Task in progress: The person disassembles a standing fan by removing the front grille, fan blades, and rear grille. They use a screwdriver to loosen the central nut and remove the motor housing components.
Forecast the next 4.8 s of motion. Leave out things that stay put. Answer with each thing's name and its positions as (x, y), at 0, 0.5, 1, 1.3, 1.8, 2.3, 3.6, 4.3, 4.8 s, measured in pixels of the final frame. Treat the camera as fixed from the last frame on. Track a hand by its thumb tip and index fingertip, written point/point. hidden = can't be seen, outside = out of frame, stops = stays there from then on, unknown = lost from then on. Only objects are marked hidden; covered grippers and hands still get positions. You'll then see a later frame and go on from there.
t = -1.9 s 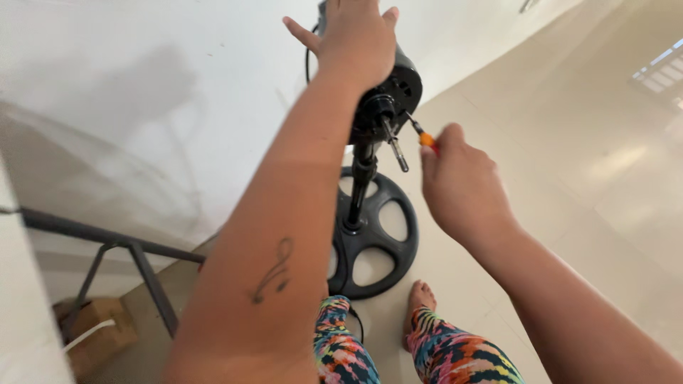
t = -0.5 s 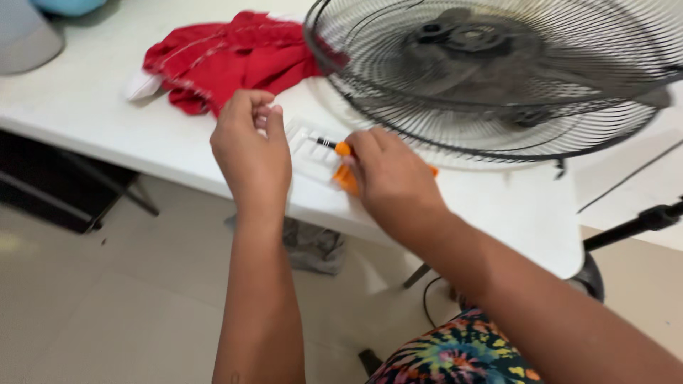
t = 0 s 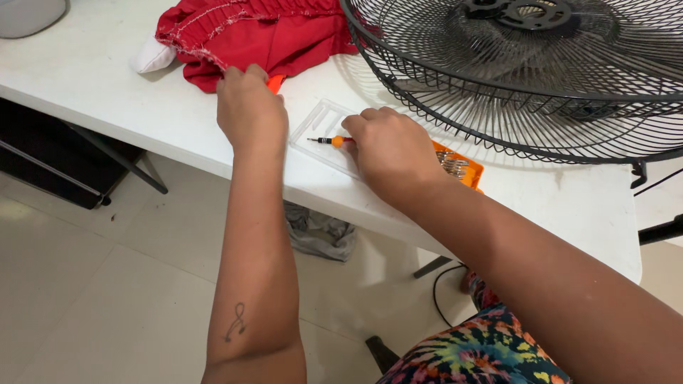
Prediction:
small red and orange precision screwdriver: (339, 141) (340, 144) (379, 143) (379, 143) hidden hidden hidden hidden hidden
large screwdriver with bright orange handle: (274, 83) (260, 98) (679, 151) outside outside outside outside outside outside
left hand: (275, 100)/(263, 82) (250, 112)/(240, 97) (547, 225)/(566, 159) outside outside outside outside outside outside
right hand: (356, 145)/(352, 136) (344, 152)/(347, 125) outside/(619, 121) outside outside outside outside outside outside

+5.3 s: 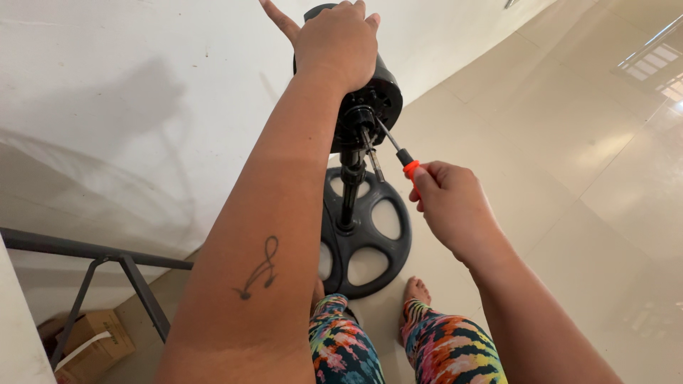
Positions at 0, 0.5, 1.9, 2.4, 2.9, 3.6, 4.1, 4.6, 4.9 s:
left hand: (359, 23)/(352, 3) (364, 21)/(354, 25) unknown
right hand: (413, 169)/(406, 181) (414, 170)/(414, 174) (421, 169)/(430, 163) (410, 162)/(404, 177) (407, 171)/(423, 173) (405, 164)/(423, 159) (405, 166)/(428, 165) (418, 165)/(397, 170) (409, 167)/(392, 168)

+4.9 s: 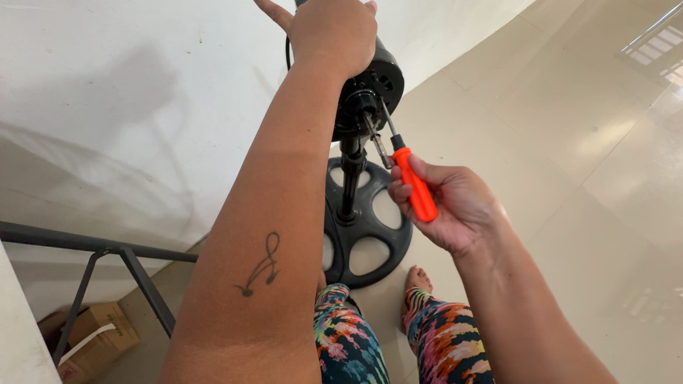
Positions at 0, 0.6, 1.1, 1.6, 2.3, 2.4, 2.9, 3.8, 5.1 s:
large screwdriver with bright orange handle: (402, 158) (411, 156) (422, 148) (417, 153) (411, 161) (410, 161) (410, 161) (420, 150) (413, 152)
right hand: (414, 155)/(396, 157) (415, 153)/(402, 159) (419, 161)/(433, 141) (417, 165)/(421, 151) (424, 155)/(403, 160) (424, 155)/(401, 162) (424, 153)/(401, 161) (431, 144)/(412, 153) (413, 151)/(409, 165)

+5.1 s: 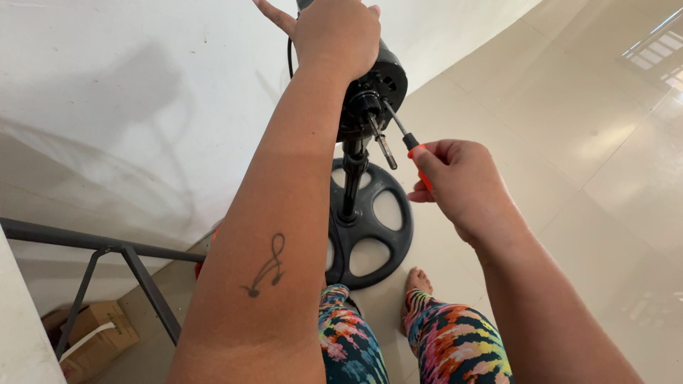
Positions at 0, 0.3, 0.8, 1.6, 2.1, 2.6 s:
left hand: (364, 13)/(349, 48) (360, 17)/(348, 47) (366, 10)/(352, 33) (289, 151)/(281, 142) (373, 141)/(375, 130) (367, 136)/(378, 118)
right hand: (414, 149)/(410, 163) (417, 145)/(417, 154) (421, 154)/(434, 138) (416, 160)/(434, 145) (419, 150)/(428, 138) (419, 145)/(429, 131)

